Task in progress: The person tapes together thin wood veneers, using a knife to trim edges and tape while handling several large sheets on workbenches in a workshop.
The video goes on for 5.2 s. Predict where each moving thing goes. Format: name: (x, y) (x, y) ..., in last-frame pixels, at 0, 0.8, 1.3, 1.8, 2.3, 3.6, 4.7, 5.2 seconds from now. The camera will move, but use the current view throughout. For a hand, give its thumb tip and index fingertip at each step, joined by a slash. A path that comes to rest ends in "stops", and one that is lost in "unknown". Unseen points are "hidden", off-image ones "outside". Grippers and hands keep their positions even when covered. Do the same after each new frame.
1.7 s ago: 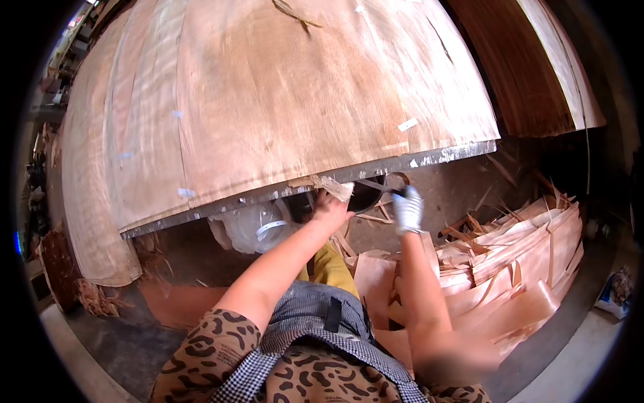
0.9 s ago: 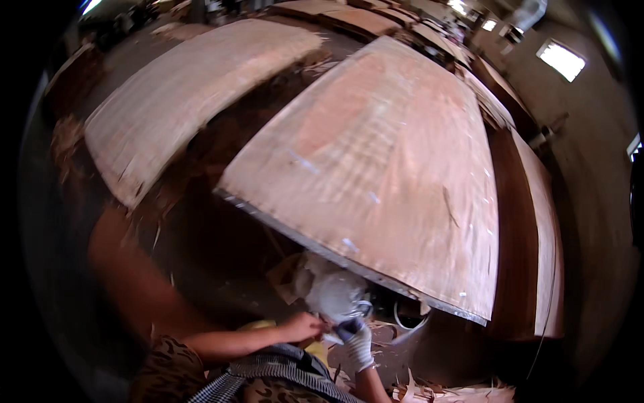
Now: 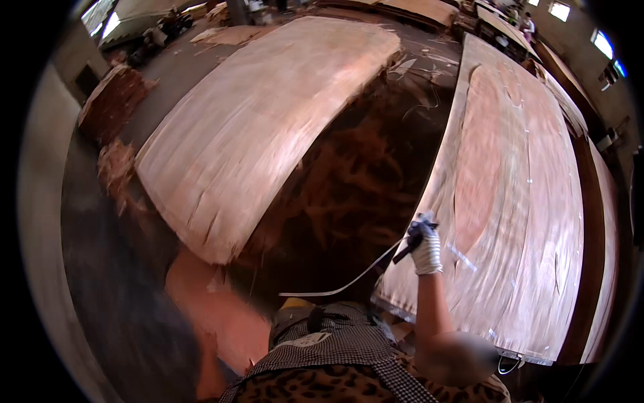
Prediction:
small dark knife: (406, 251) (420, 161) (451, 109) (460, 97) (477, 77) (476, 90) (452, 117) (443, 147)
white tape strip: (347, 285) (397, 148) (447, 103) (457, 83) (464, 68) (464, 79) (446, 107) (453, 136)
left hand: (208, 331)/(202, 328) (332, 122)/(334, 119) (389, 86)/(390, 88) (471, 89)/(479, 90) (475, 73)/(482, 74) (470, 73)/(477, 78) (456, 106)/(464, 114) (450, 137)/(457, 147)
right hand: (421, 221)/(421, 217) (418, 155)/(418, 153) (449, 106)/(449, 106) (459, 97)/(460, 97) (478, 76)/(477, 78) (476, 89)/(476, 89) (454, 118)/(451, 120) (448, 151)/(443, 149)

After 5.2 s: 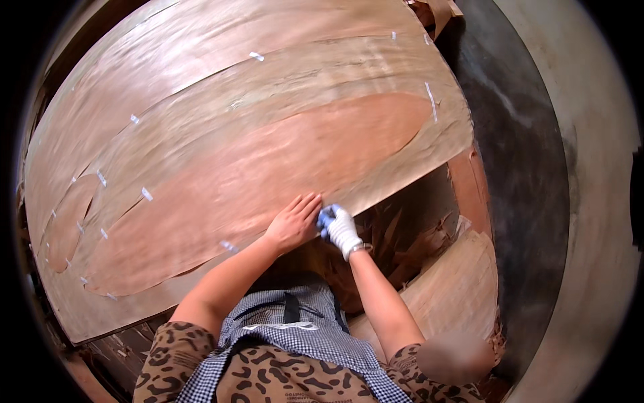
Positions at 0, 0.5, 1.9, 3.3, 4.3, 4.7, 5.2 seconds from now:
small dark knife: (325, 220) (317, 126) hidden (376, 226) (153, 327) (124, 336) (126, 326)
white tape strip: (297, 227) (334, 180) (377, 180) (367, 202) (229, 319) stops
large taped veneer sheet: (216, 101) (216, 101) (183, 114) (67, 239) stops
long ragged veneer offcut: hidden hidden hidden (262, 308) (150, 367) (133, 359) (116, 308)
left hand: (315, 224)/(322, 205) (305, 132)/(308, 113) (285, 228)/(259, 205) (271, 353)/(255, 347) outside (132, 402)/(123, 391) (102, 349)/(99, 344)
right hand: (323, 210)/(329, 217) (312, 120)/(316, 126) (377, 146)/(377, 138) (356, 220)/(359, 216) (178, 346)/(163, 331) (136, 350)/(122, 337) (128, 333)/(129, 327)

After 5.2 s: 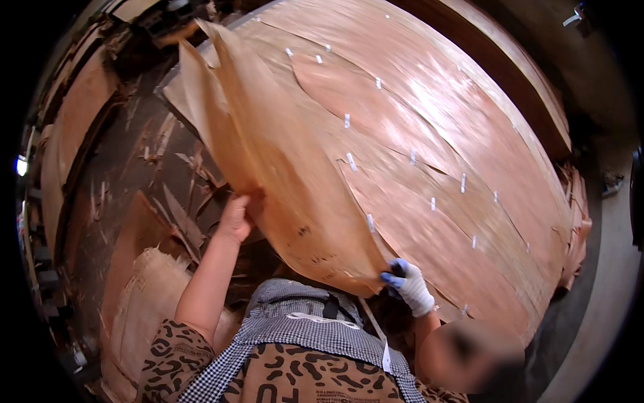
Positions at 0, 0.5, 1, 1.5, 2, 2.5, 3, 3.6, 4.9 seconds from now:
small dark knife: (394, 272) (484, 313) (519, 277) (449, 229) (371, 187) (341, 183) (331, 163) (401, 203) (375, 259)
long ragged veneer offcut: (285, 186) (400, 233) (396, 272) (350, 238) (334, 219) (342, 222) (342, 222) (342, 222) (361, 229)
left hand: (255, 195)/(257, 186) (350, 157)/(352, 141) (349, 238)/(341, 234) (313, 157)/(312, 154) (309, 153)/(313, 138) (327, 161)/(315, 135) (330, 167)/(315, 136) (332, 166)/(329, 146) (333, 175)/(343, 165)
right hand: (383, 275)/(386, 272) (485, 308)/(489, 308) (517, 277)/(520, 275) (446, 235)/(445, 228) (367, 190)/(370, 190) (356, 189)/(357, 189) (346, 167)/(348, 165) (403, 206)/(406, 206) (389, 263)/(388, 257)

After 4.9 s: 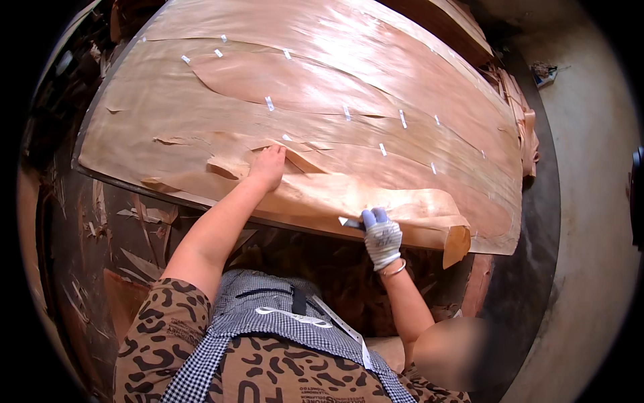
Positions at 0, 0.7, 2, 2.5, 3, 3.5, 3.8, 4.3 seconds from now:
small dark knife: (354, 224) (403, 316) (337, 168) (321, 166) (336, 183) (301, 183) (363, 266) (394, 345)
white tape strip: (344, 324) (366, 294) (307, 217) (298, 214) (319, 224) (293, 188) (349, 269) (381, 336)
long ragged veneer offcut: (322, 198) (269, 243) hidden hidden hidden hidden hidden hidden
left hand: (276, 162)/(281, 148) (243, 233)/(248, 211) (261, 164)/(268, 150) (298, 164)/(308, 145) (297, 174)/(311, 162) (280, 180)/(291, 164) (271, 156)/(275, 142) (375, 291)/(388, 287)
right hand: (368, 222)/(366, 217) (406, 333)/(389, 327) (325, 166)/(325, 167) (309, 163)/(313, 171) (327, 183)/(330, 186) (303, 182)/(306, 185) (356, 261)/(355, 265) (392, 340)/(391, 344)

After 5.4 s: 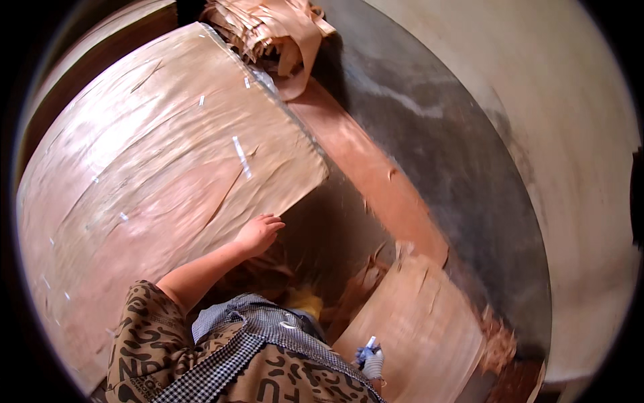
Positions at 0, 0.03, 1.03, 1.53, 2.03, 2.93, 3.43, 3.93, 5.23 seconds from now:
small dark knife: (362, 358) (372, 349) (321, 177) (299, 98) (267, 173) (301, 58) (263, 28) (234, 4) hidden
white tape strip: (371, 344) (381, 333) (332, 173) (308, 99) (276, 175) hidden hidden hidden hidden
left hand: (273, 235)/(281, 225) (275, 226)/(283, 215) (302, 140)/(287, 129) (317, 167)/(303, 169) (291, 172)/(279, 182) (255, 62)/(244, 56) (200, 46)/(192, 42) (191, 26)/(185, 23) (243, 39)/(241, 45)
right hand: (363, 347)/(368, 343) (373, 337)/(378, 334) (397, 126)/(397, 127) (301, 105)/(302, 105) (273, 171)/(266, 168) (301, 58)/(298, 59) (262, 29)/(261, 31) (231, 5)/(231, 7) (192, 1)/(192, 2)

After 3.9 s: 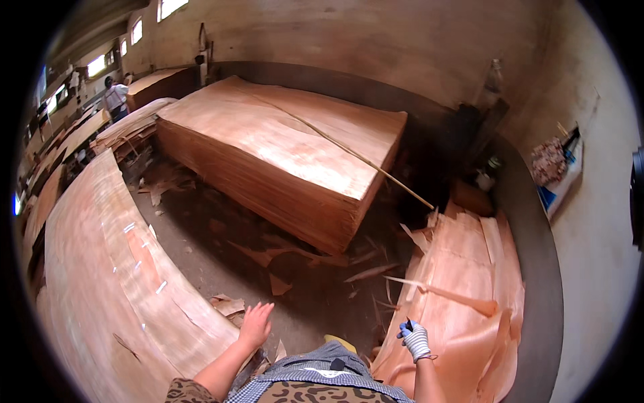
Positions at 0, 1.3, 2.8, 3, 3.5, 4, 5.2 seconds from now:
small dark knife: (409, 327) hidden hidden hidden hidden hidden (251, 394)
large taped veneer sheet: (106, 282) (106, 282) (106, 282) (106, 282) (86, 370) hidden (101, 309)
long bamboo stick: (347, 149) (290, 168) (101, 382) outside hidden outside (230, 349)
left hand: (268, 325)/(271, 308) outside unknown
right hand: (402, 325)/(401, 327) (353, 250)/(354, 249) outside outside outside outside (226, 380)/(231, 386)

